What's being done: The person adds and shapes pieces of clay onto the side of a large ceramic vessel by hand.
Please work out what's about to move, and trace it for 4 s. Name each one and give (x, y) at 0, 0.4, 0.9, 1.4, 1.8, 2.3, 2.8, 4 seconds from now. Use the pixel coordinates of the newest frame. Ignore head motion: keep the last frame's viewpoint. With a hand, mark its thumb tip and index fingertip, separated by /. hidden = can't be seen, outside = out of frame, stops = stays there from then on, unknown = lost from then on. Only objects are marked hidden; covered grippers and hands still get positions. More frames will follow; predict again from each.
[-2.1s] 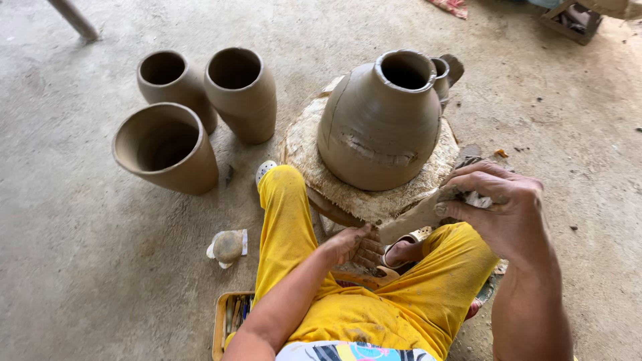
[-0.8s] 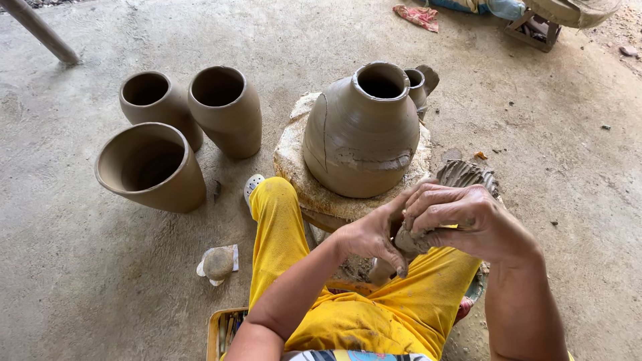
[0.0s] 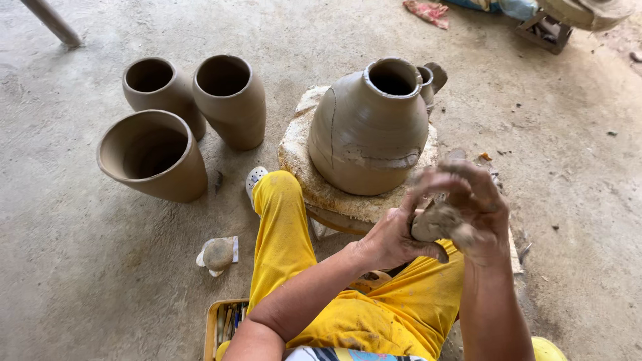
clay coil: (433, 223) (411, 225) (452, 209) (444, 197) (429, 183) (419, 180) (419, 176) (419, 171)
left hand: (440, 264)/(428, 181) (398, 263)/(389, 181) (400, 267)/(415, 217) (363, 193)/(354, 173) (359, 182)/(345, 161) (349, 180)/(342, 164) (355, 175)/(343, 170) (354, 176)/(363, 154)
right hand: (436, 219)/(425, 202) (447, 186)/(421, 178) (521, 185)/(491, 180) (564, 203)/(531, 189) (526, 187)/(501, 173) (507, 180)/(485, 172) (498, 171)/(478, 156) (493, 163)/(474, 152)

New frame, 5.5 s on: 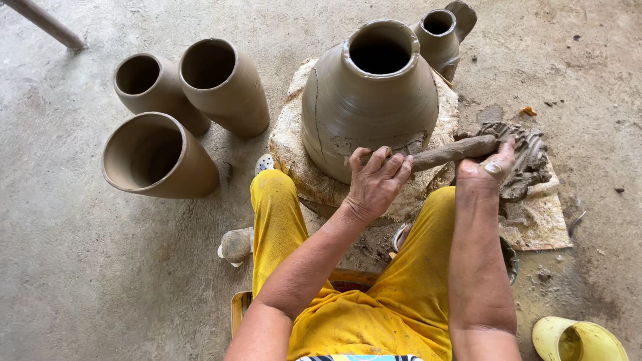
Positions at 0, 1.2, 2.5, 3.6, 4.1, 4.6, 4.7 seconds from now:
clay coil: (441, 155) (458, 193) (427, 188) (434, 179) (443, 178) (390, 218) (379, 222)
left hand: (410, 175)/(411, 158) (420, 183)/(418, 124) (348, 165)/(365, 150) (345, 155)/(289, 127) (310, 174)/(277, 155) (372, 228)/(371, 200) (356, 226)/(345, 191)
right hand: (515, 139)/(498, 130) (475, 160)/(494, 159) (430, 153)/(439, 150) (431, 139)/(437, 144) (439, 143)/(453, 141) (424, 217)/(418, 205) (415, 221)/(414, 211)

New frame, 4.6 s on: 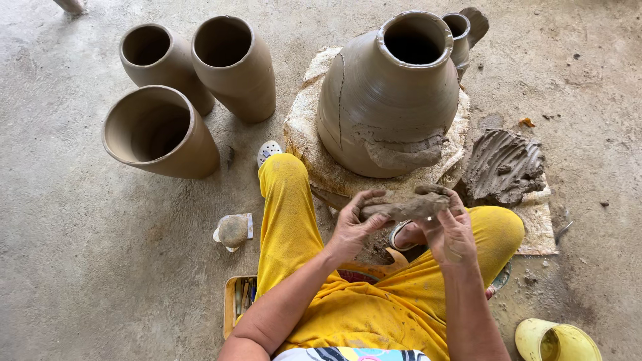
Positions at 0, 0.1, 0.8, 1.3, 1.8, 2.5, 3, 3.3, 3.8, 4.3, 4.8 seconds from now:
clay coil: (404, 208) (393, 212) (336, 199) (361, 204) (384, 211) (411, 232) (408, 259) (413, 262) (425, 254) (390, 204) (379, 180)
left hand: (385, 216)/(384, 190) (371, 213)/(359, 180) (346, 186)/(334, 195) (334, 194)/(350, 190) (381, 221)/(367, 169) (414, 282)/(392, 190) (417, 309)/(414, 201) (426, 305)/(415, 205) (412, 293)/(414, 217) (355, 199)/(358, 172) (345, 176)/(322, 147)
right hand: (439, 208)/(434, 197) (429, 212)/(428, 203) (457, 197)/(461, 188) (386, 232)/(389, 200) (416, 231)/(421, 204) (432, 232)/(431, 210) (423, 272)/(410, 257) (424, 270)/(411, 256) (454, 257)/(455, 247) (443, 208)/(445, 200) (414, 191)/(425, 177)

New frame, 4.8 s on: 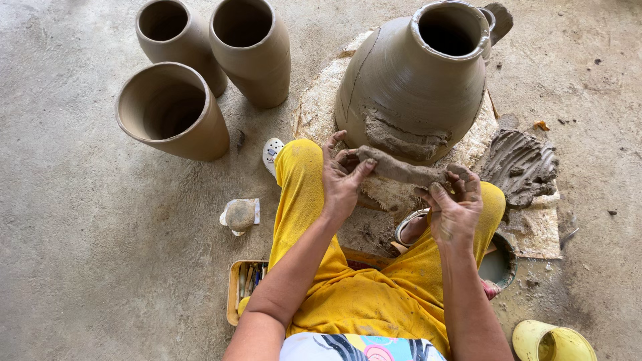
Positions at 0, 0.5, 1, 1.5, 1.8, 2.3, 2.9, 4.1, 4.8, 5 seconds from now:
left hand: (369, 165)/(347, 133) (363, 152)/(356, 131) (363, 138)/(362, 127) (365, 123)/(364, 126) (388, 165)/(350, 124) (404, 160)/(358, 123) (420, 178)/(361, 127) (425, 178)/(360, 126) stops
right hand: (438, 184)/(450, 171) (433, 174)/(443, 164) (441, 171)/(447, 163) (442, 170)/(447, 160) (441, 168)/(446, 159) (424, 173)/(450, 158) (445, 159)/(473, 150) (436, 150)/(511, 101) (424, 153)/(495, 96) (432, 143)/(502, 85)

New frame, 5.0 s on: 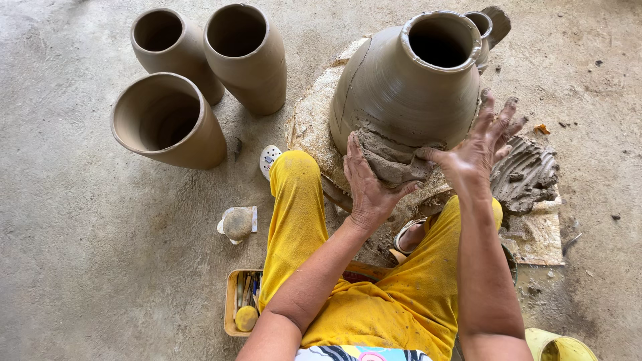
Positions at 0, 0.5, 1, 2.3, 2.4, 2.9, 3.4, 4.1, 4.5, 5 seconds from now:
clay coil: (395, 171) (389, 171) (390, 172) (387, 171) (388, 170) (382, 172) (380, 171) (379, 175) (388, 175) (392, 174)
left hand: (420, 188)/(354, 138) (420, 190)/(352, 137) (420, 191)/(353, 139) (423, 189)/(355, 138) (423, 190)/(356, 137) (420, 187)/(352, 140) (426, 187)/(355, 138) (429, 190)/(353, 139) (369, 154)/(334, 113) (382, 138)/(327, 66)
right hand: (428, 153)/(498, 94) (407, 164)/(475, 113) (416, 142)/(479, 90) (392, 156)/(452, 91) (395, 148)/(456, 85) (391, 157)/(455, 92) (385, 144)/(451, 77) (385, 130)/(434, 72) (425, 192)/(412, 182) (435, 196)/(418, 183)

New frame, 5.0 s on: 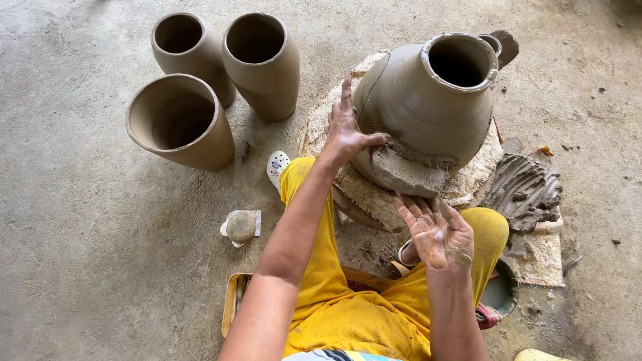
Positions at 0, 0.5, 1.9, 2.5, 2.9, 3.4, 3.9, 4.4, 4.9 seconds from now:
clay coil: (407, 178) (412, 176) (416, 179) (416, 179) (440, 178) (442, 175) (461, 176) stops
left hand: (393, 145)/(344, 74) (408, 150)/(377, 73) (371, 244)/(362, 198) (402, 214)/(370, 174) (372, 163)/(421, 175) (397, 163)/(437, 160) (395, 184)/(367, 166) (429, 157)/(368, 100) (410, 163)/(356, 129)
right hand: (444, 203)/(426, 191) (448, 201)/(427, 186) (471, 191)/(487, 167) (486, 184)/(493, 156) (486, 165)/(473, 147) (451, 166)/(473, 125) (523, 186)/(557, 168) (533, 216)/(558, 207) (525, 220)/(551, 213)

